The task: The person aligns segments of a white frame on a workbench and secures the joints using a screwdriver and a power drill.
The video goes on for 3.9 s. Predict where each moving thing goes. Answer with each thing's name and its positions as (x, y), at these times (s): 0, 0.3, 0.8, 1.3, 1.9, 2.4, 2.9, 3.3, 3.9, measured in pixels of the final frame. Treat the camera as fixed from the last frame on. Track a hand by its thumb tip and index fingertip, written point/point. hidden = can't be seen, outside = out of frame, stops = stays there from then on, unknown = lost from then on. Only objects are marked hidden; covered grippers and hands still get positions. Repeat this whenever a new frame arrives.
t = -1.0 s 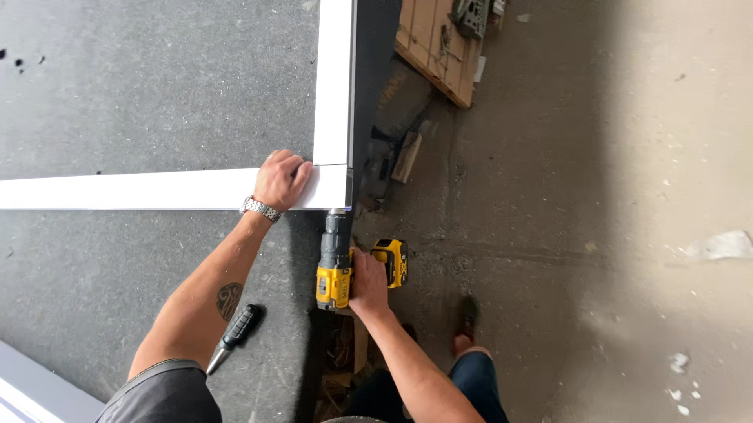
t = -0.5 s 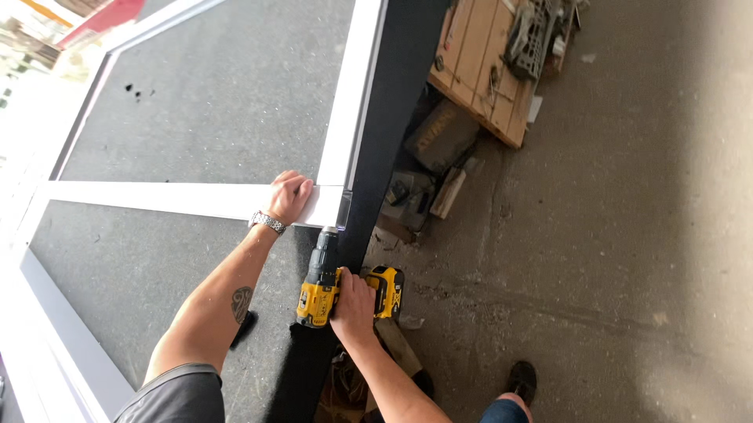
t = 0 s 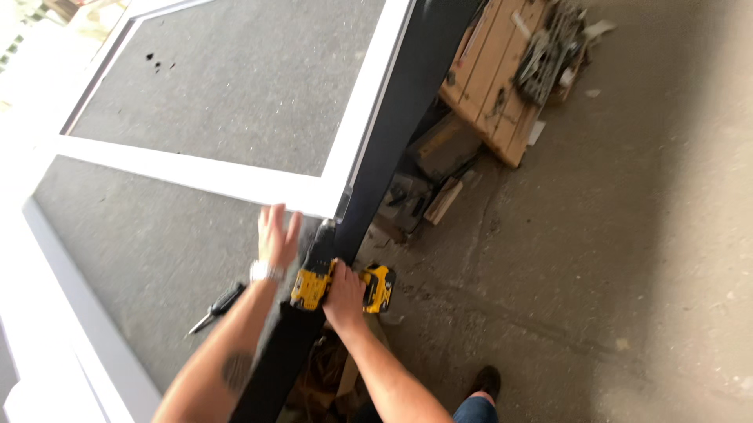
yellow and black cordless drill: (318, 278) (313, 271) (312, 271) (322, 271) (286, 325) (194, 237) (196, 230) stops
white rectangular frame: (324, 192) (324, 192) (324, 192) (324, 192) (324, 192) (324, 192) (306, 206) (301, 186) (285, 175)
left hand: (297, 217)/(285, 209) (311, 303)/(316, 297) (322, 263)/(325, 259) (336, 270)/(338, 274) (302, 319)/(319, 318) (219, 224)/(218, 252) (278, 240)/(298, 257) (304, 214)/(330, 210) (290, 201)/(318, 200)
right hand: (330, 302)/(337, 258) (324, 280)/(332, 252) (369, 274)/(367, 249) (374, 144)/(335, 125) (380, 125)/(335, 117) (375, 137)/(328, 131) (364, 142)/(322, 134) (369, 119)/(330, 108) (353, 106)/(311, 102)

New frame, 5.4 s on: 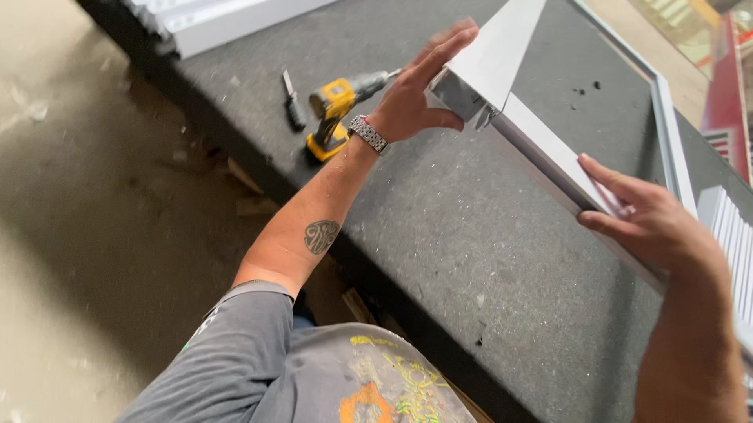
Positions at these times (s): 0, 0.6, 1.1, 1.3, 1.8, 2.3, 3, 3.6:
white rectangular frame: (500, 88) (533, 47) (575, 64) (576, 66) (571, 72) (561, 65) (555, 53) (503, 114)
left hand: (469, 128)/(467, 35) (494, 95)/(507, 22) (541, 118)/(553, 41) (545, 121)/(555, 46) (544, 123)/(554, 52) (531, 112)/(540, 44) (527, 95)/(536, 28) (472, 151)/(464, 96)
right hand: (584, 221)/(581, 160) (615, 209)/(611, 135) (644, 204)/(637, 134) (643, 205)/(643, 129) (642, 202)/(642, 128) (625, 194)/(619, 123) (622, 179)/(619, 113) (559, 210)/(561, 159)

